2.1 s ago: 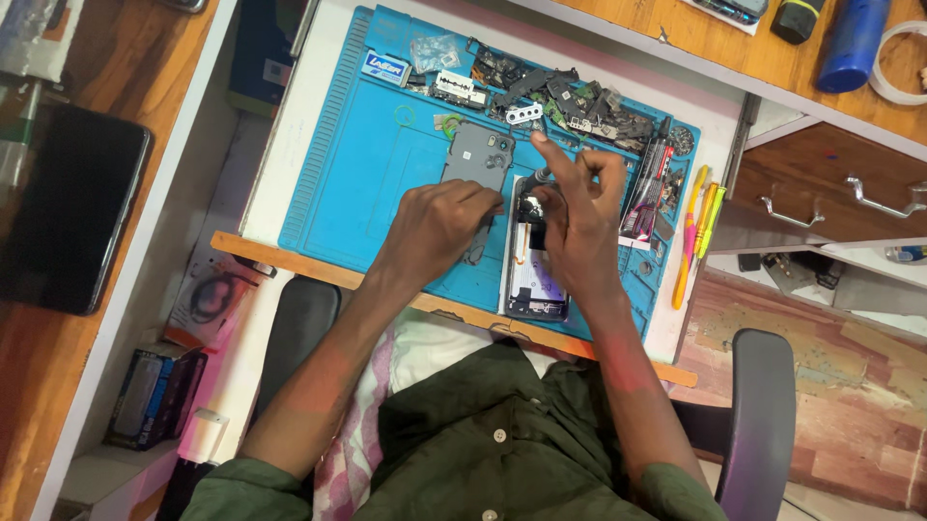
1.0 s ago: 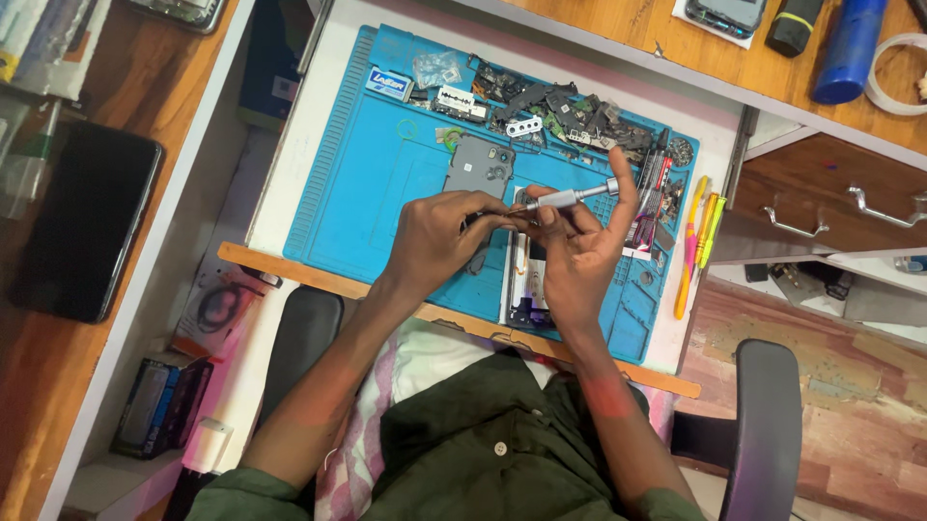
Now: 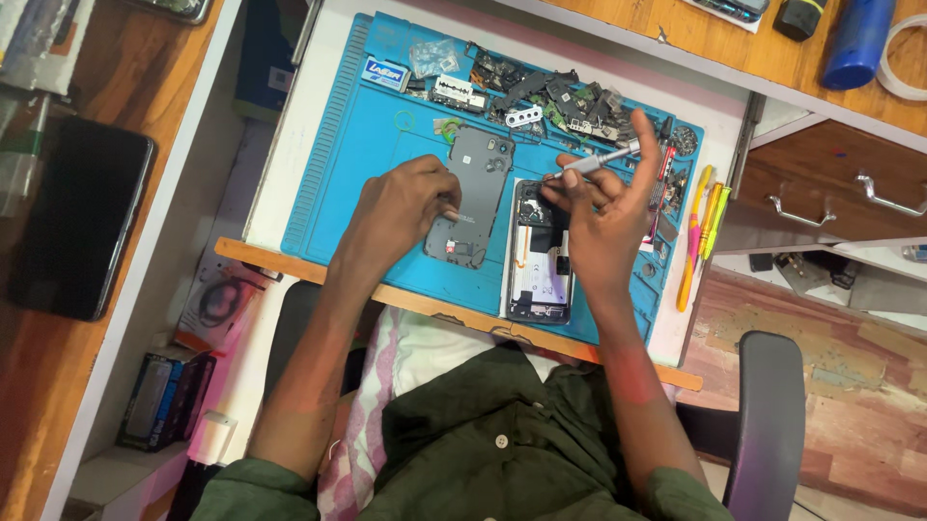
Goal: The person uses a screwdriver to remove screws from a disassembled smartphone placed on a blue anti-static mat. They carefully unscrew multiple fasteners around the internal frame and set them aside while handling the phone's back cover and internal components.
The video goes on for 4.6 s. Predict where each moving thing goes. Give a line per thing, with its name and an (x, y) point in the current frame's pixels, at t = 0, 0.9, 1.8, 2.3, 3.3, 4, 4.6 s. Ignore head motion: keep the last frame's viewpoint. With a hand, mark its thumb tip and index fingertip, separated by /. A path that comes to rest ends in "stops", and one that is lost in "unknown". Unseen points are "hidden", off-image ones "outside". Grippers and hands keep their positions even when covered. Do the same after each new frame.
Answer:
silver precision screwdriver: (591, 164) (573, 163) (541, 172) (540, 169) (573, 188) (584, 186) (606, 172)
left hand: (447, 203)/(453, 201) (486, 204)/(492, 183) (477, 211)/(497, 192) (482, 214)/(498, 196) (506, 215)/(500, 201) (504, 221)/(505, 182) (522, 259)/(517, 216)
right hand: (569, 172)/(639, 119) (554, 171)/(611, 117) (526, 177)/(542, 126) (555, 182)/(531, 122) (549, 201)/(623, 147) (561, 195)/(635, 145) (583, 173)/(644, 123)

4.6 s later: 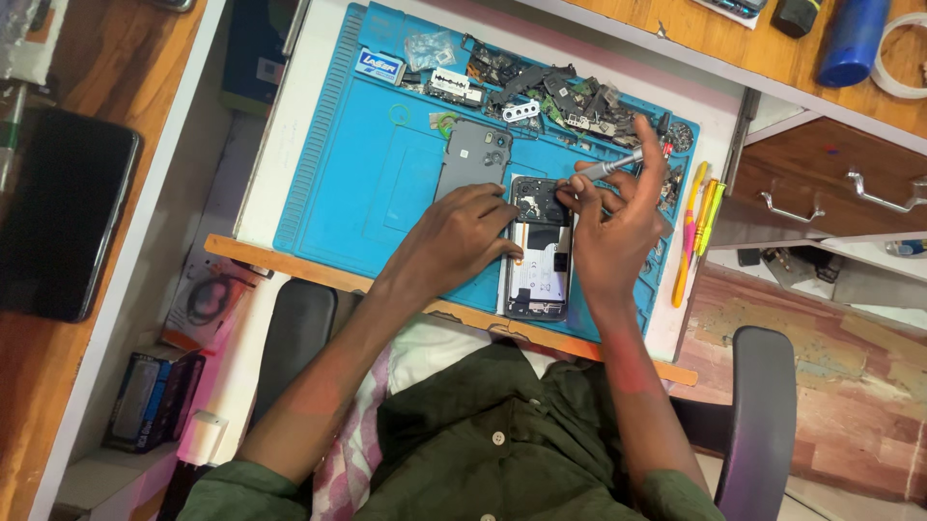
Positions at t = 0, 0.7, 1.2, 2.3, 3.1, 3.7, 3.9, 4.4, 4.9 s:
silver precision screwdriver: (603, 169) (568, 176) (569, 174) (615, 224) (493, 223) (472, 212) (481, 214) (493, 235) (573, 232)
left hand: (518, 257)/(513, 214) (527, 311)/(528, 223) (522, 325)/(543, 227) (514, 320)/(532, 207) (438, 188)/(460, 173) (454, 196)/(459, 171) (442, 194)/(459, 170) (435, 195)/(462, 171) (492, 239)/(491, 219)
right hand: (580, 170)/(641, 120) (569, 187)/(567, 133) (574, 182)/(574, 129) (594, 227)/(665, 191) (478, 236)/(514, 178) (457, 224)/(492, 163) (465, 226)/(501, 167) (477, 251)/(507, 191) (566, 243)/(625, 195)

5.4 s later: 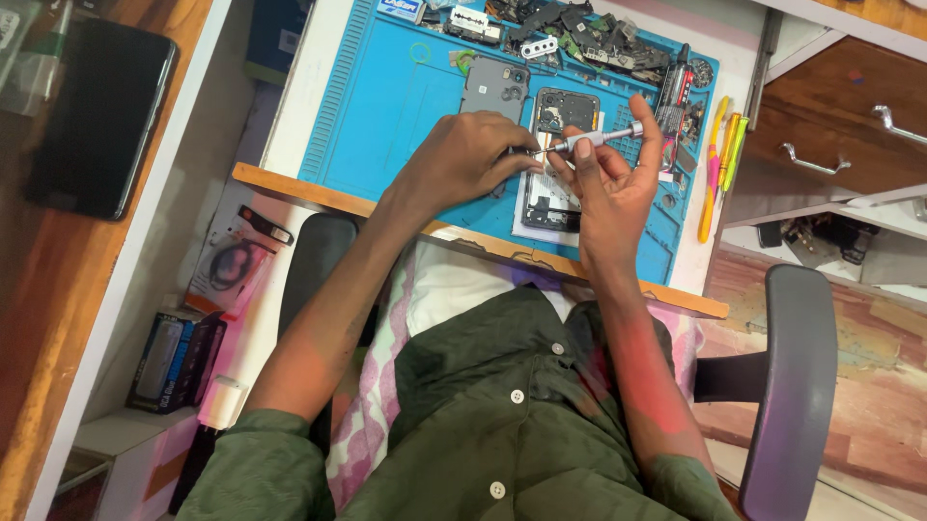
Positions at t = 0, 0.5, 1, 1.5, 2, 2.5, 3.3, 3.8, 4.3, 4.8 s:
silver precision screwdriver: (589, 139) (591, 139) (601, 139) (598, 139) (610, 137) (600, 139) (645, 205) (646, 209) (640, 210) (609, 211)
left hand: (535, 170)/(528, 146) (530, 162)/(528, 148) (533, 161)/(529, 147) (533, 162)/(531, 147) (533, 159)/(531, 144) (533, 161)/(531, 147) (541, 181)/(539, 169) (551, 206)/(559, 210) stops
right hand: (583, 146)/(634, 103) (585, 144)/(638, 100) (595, 143)/(652, 101) (592, 144)/(647, 100) (602, 142)/(664, 102) (584, 147)/(656, 104) (627, 205)/(696, 168) (628, 210)/(698, 174) (624, 212)/(691, 174) (615, 218)/(626, 172)

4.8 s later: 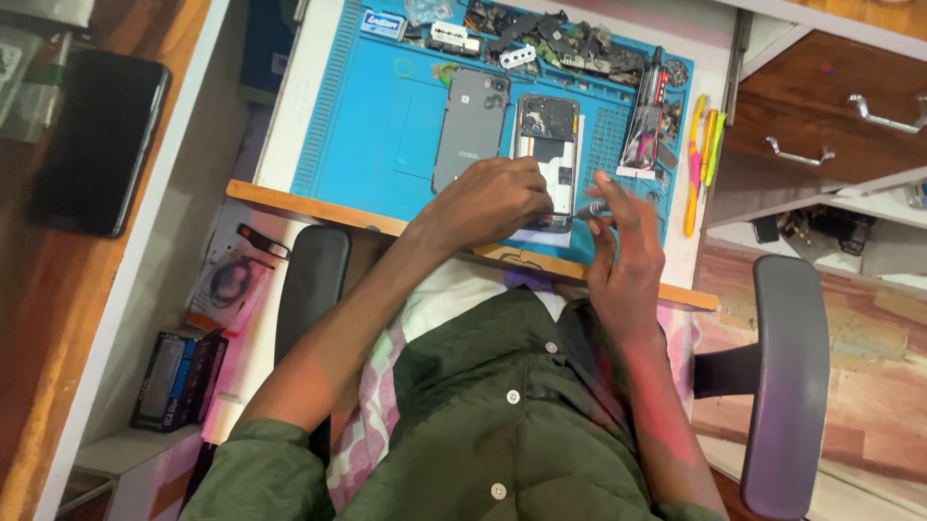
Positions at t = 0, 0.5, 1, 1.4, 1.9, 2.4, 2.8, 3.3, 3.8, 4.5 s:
silver precision screwdriver: (589, 211) (591, 205) (597, 206) (593, 205) (622, 191) (603, 195) (603, 194) (612, 217) (601, 214) (597, 216)
right hand: (597, 218)/(601, 172) (601, 212)/(614, 165) (592, 217)/(617, 166) (601, 217)/(603, 170) (601, 198)/(677, 148) (587, 203)/(652, 148) (586, 202)/(653, 148) (601, 222)/(655, 169) (590, 224)/(633, 170) (588, 224)/(631, 172)

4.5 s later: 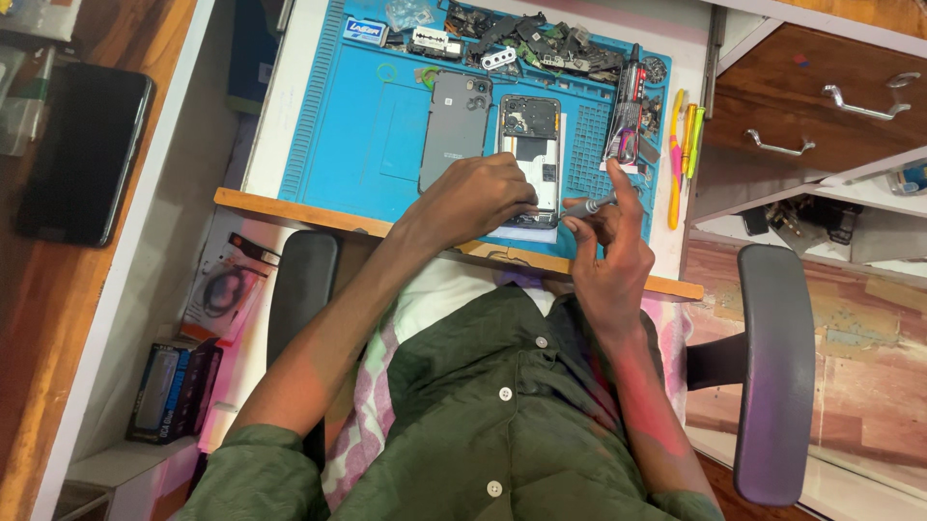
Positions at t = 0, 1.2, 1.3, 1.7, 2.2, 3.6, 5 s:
silver precision screwdriver: (585, 208) (564, 214) (558, 215) (568, 216) (567, 214) (590, 186) (577, 192)
left hand: (527, 213)/(530, 203) (524, 211)/(526, 204) (523, 211)/(526, 203) (528, 210)/(527, 200) (525, 196)/(531, 183) (528, 210)/(530, 200) (511, 189)/(504, 185)
right hand: (577, 217)/(617, 164) (574, 221)/(573, 180) (577, 233)/(562, 189) (557, 222)/(576, 180) (575, 223)/(571, 179) (571, 193)/(641, 143) (557, 194)/(611, 141)

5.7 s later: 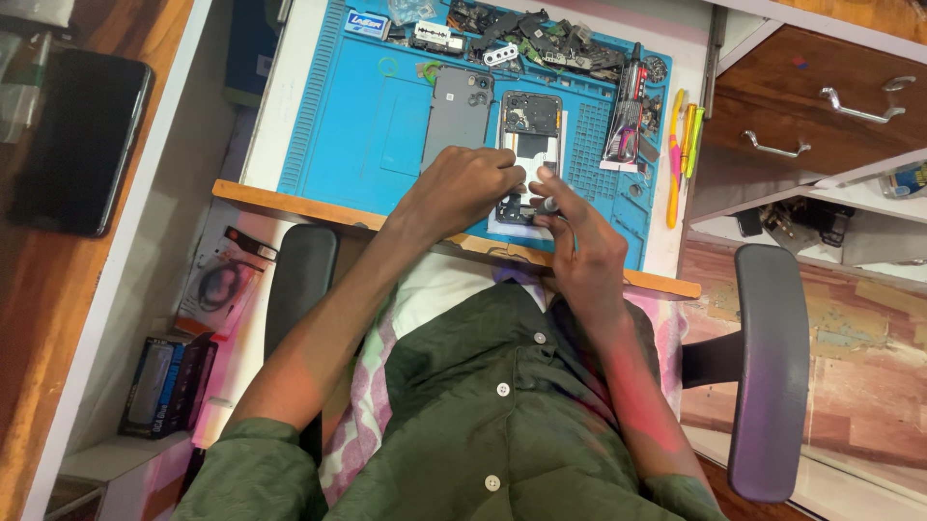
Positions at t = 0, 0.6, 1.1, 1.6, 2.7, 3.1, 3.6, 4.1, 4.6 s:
silver precision screwdriver: (547, 205) (554, 206) (555, 204) (550, 208) (595, 178) (592, 176) (591, 177) (557, 196) (559, 191)
left hand: (506, 183)/(506, 186) (506, 185)/(504, 186) (503, 183)/(504, 185) (511, 185)/(509, 186) (525, 198)/(528, 190) (524, 193)/(529, 190) (521, 189)/(525, 189) (510, 188)/(501, 182) (506, 185)/(504, 184)
right hand: (555, 213)/(546, 169) (566, 216)/(549, 172) (560, 214)/(561, 173) (546, 215)/(551, 175) (588, 182)/(642, 131) (586, 183)/(649, 135) (586, 182)/(647, 135) (561, 202)/(590, 147) (554, 200)/(592, 147)

